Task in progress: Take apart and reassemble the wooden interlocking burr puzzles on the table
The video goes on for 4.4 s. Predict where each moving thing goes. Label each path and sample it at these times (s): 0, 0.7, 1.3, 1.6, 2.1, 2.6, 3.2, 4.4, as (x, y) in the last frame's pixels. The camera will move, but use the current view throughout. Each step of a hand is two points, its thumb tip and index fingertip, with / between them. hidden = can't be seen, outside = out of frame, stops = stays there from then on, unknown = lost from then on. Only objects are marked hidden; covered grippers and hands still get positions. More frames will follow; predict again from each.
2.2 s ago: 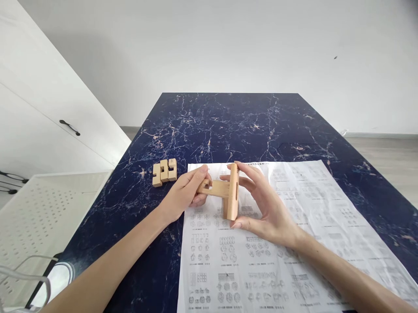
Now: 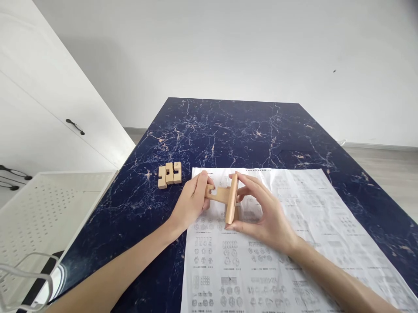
wooden slat with side notch: (219, 194) (220, 194) (223, 200) (224, 201) (229, 204) (227, 200) (227, 202) (230, 203)
left hand: (213, 170)/(211, 191) (212, 170)/(212, 192) (214, 174)/(217, 195) (217, 177)/(219, 198) (229, 182)/(219, 200) (224, 178)/(216, 197) (225, 180)/(218, 198) (232, 193)/(226, 201)
right hand: (225, 228)/(235, 173) (224, 226)/(234, 174) (222, 227)/(230, 178) stops

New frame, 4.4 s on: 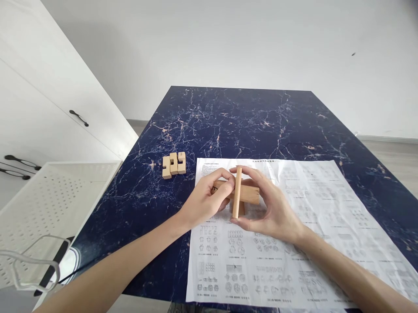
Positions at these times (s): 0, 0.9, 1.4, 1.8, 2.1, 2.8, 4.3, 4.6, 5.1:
wooden slat with side notch: (236, 192) (236, 189) (238, 189) (238, 189) (233, 182) (230, 178) (223, 165) (219, 165) (230, 177)
wooden slat with long slot: (237, 193) (240, 190) (241, 191) (242, 191) (237, 183) (234, 179) (226, 165) (222, 165) (233, 179)
wooden slat with T-shaped cutout: (240, 207) (240, 207) (240, 207) (240, 207) (240, 207) (240, 207) (239, 210) (239, 214) (227, 226)
left hand: (238, 182)/(231, 190) (235, 177)/(231, 183) (237, 178)/(232, 181) (238, 178)/(233, 181) (233, 171)/(228, 173) (231, 166)/(225, 173) (226, 166)/(223, 168) (218, 159)/(216, 168) (228, 162)/(230, 179)
right hand: (231, 219)/(235, 170) (233, 218)/(238, 166) (236, 218)/(239, 164) (235, 217)/(239, 165) (234, 221)/(242, 160) (240, 188)/(246, 189) (236, 202)/(238, 192) (245, 214)/(230, 194) (240, 223)/(238, 210)

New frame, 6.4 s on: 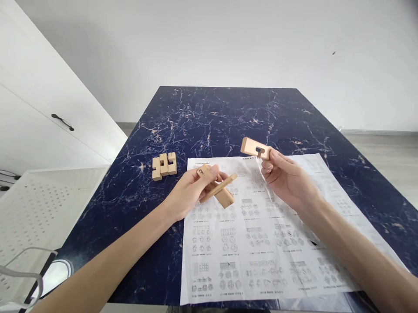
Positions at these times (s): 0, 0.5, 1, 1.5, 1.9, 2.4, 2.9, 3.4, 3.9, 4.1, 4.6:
wooden slat with side notch: (217, 187) (211, 189) (211, 192) (208, 193) (212, 192) (213, 192) (214, 194) (213, 197) (213, 197) (214, 195) (218, 189)
wooden slat with long slot: (219, 188) (213, 194) (212, 197) (210, 198) (222, 201) (223, 201) (222, 203) (223, 206) (224, 203) (223, 200) (224, 185)
wooden slat with T-shaped cutout: (258, 150) (235, 192) (232, 192) (231, 198) (223, 204) (220, 205) (219, 205) (220, 210) (221, 206) (222, 203) (224, 188)
left hand: (221, 166)/(227, 184) (223, 166)/(215, 190) (223, 167)/(216, 190) (220, 166)/(214, 191) (225, 168)/(220, 190) (226, 167)/(220, 191) (225, 168)/(222, 192) (223, 192)/(220, 189) (226, 207)/(219, 183) (226, 197)/(219, 179) (228, 188)/(225, 166)
right hand: (269, 153)/(266, 154) (248, 179)/(242, 181) (242, 184)/(239, 187) (240, 188)/(238, 192) (232, 193)/(231, 195) (230, 194)/(231, 197) (229, 198)/(228, 202) (229, 199)/(229, 202) (229, 196)/(230, 201) (230, 195)/(229, 198) (236, 182)/(234, 189)

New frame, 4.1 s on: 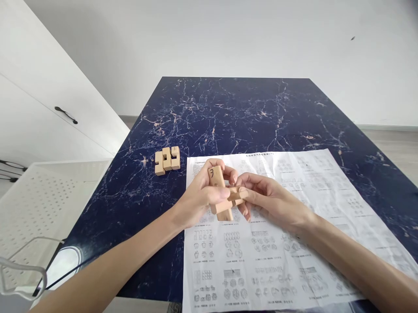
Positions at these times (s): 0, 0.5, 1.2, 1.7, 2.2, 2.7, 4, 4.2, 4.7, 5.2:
wooden slat with side notch: hidden (223, 186) (228, 185) (230, 184) (222, 190) (224, 186) (218, 193) (216, 196) (222, 196) (233, 197)
wooden slat with long slot: (230, 197) (230, 181) (232, 180) (237, 194) (236, 213) (239, 201) (243, 195) (239, 199) (239, 204) (243, 192)
wooden slat with T-shaped cutout: (228, 200) (230, 184) (229, 185) (235, 196) (228, 216) (237, 204) (247, 195) (239, 197) (224, 207) (231, 197)
left hand: (233, 194)/(225, 174) (236, 185)/(231, 161) (242, 186)/(229, 169) (257, 226)/(239, 169) (241, 228)/(242, 184) (259, 227)/(247, 168) (251, 209)/(250, 163) (262, 236)/(249, 163) (261, 226)/(254, 169) (256, 218)/(251, 169)
right hand: (237, 192)/(235, 194) (243, 178)/(240, 185) (241, 181)/(238, 188) (248, 186)/(243, 187) (243, 200)/(242, 198) (244, 191)/(242, 191) (244, 195)/(239, 184) (240, 191)/(236, 186) (236, 202)/(236, 191) (242, 191)/(242, 182)

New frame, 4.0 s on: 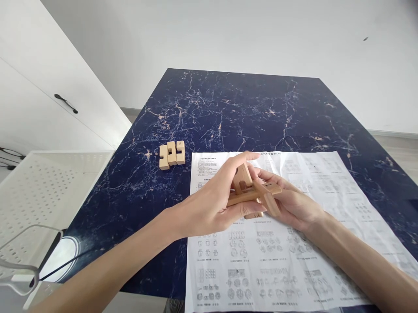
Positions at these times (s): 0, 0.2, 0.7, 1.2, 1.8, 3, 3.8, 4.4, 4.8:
wooden slat with side notch: (246, 188) (243, 191) (244, 193) (250, 193) (270, 150) (342, 146) (347, 153) (358, 152) (358, 152)
wooden slat with long slot: (255, 193) (252, 196) (250, 202) (254, 190) (271, 145) (345, 142) (353, 150) (351, 153) (350, 154)
wooden slat with T-shaped cutout: (264, 193) (253, 194) (237, 204) (243, 194) (268, 148) (340, 146) (345, 152) (348, 156) (348, 156)
left hand: (264, 208)/(264, 160) (276, 236)/(263, 159) (275, 225)/(269, 166) (270, 217)/(266, 166) (245, 179)/(235, 149) (237, 183)/(231, 156) (231, 155)/(230, 147) (190, 158)/(172, 132) (192, 164)/(175, 151)
right hand: (254, 193)/(248, 181) (250, 189)/(246, 183) (246, 199)/(246, 188) (252, 188)/(251, 180) (292, 141)/(287, 150) (365, 144)/(367, 142) (379, 150)/(373, 152) (348, 161)/(344, 156) (245, 175)/(237, 177)

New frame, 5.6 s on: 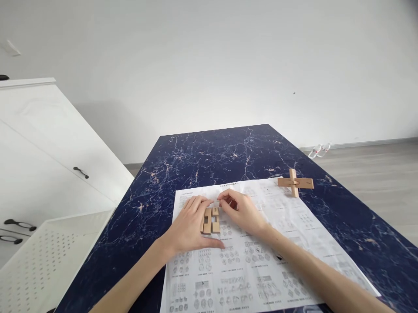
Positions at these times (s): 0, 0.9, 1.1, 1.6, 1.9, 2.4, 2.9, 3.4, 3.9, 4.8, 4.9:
wooden block with narrow notch: (202, 222) (184, 205) (179, 203) (190, 208) (188, 202) (194, 203) (191, 205) hidden hidden (179, 208) (179, 208)
wooden block with wide notch: (207, 221) (208, 223) (208, 223) (208, 223) (208, 223) (208, 223) (208, 223) (208, 223) (201, 231) (193, 216) (194, 215)
notched wooden block with end mark: (216, 220) (215, 221) (215, 221) (215, 219) (220, 210) stops
left hand: (226, 251)/(216, 205) (174, 203)/(194, 196) (170, 189)/(192, 204) (194, 218)/(194, 198) (184, 203)/(192, 191) (190, 206)/(195, 194) (188, 205)/(193, 197) (202, 228)/(207, 208) (208, 242)/(207, 217) (194, 223)/(200, 200) (195, 221)/(201, 200)
right hand: (222, 201)/(219, 203) (220, 205)/(217, 208) (217, 209)/(213, 208) (215, 209)/(211, 210) (218, 200)/(217, 205) (217, 201)/(217, 207) (216, 202)/(216, 208) (216, 201)/(216, 207) (215, 201)/(216, 206) (216, 201)/(218, 205) (217, 200)/(216, 203)

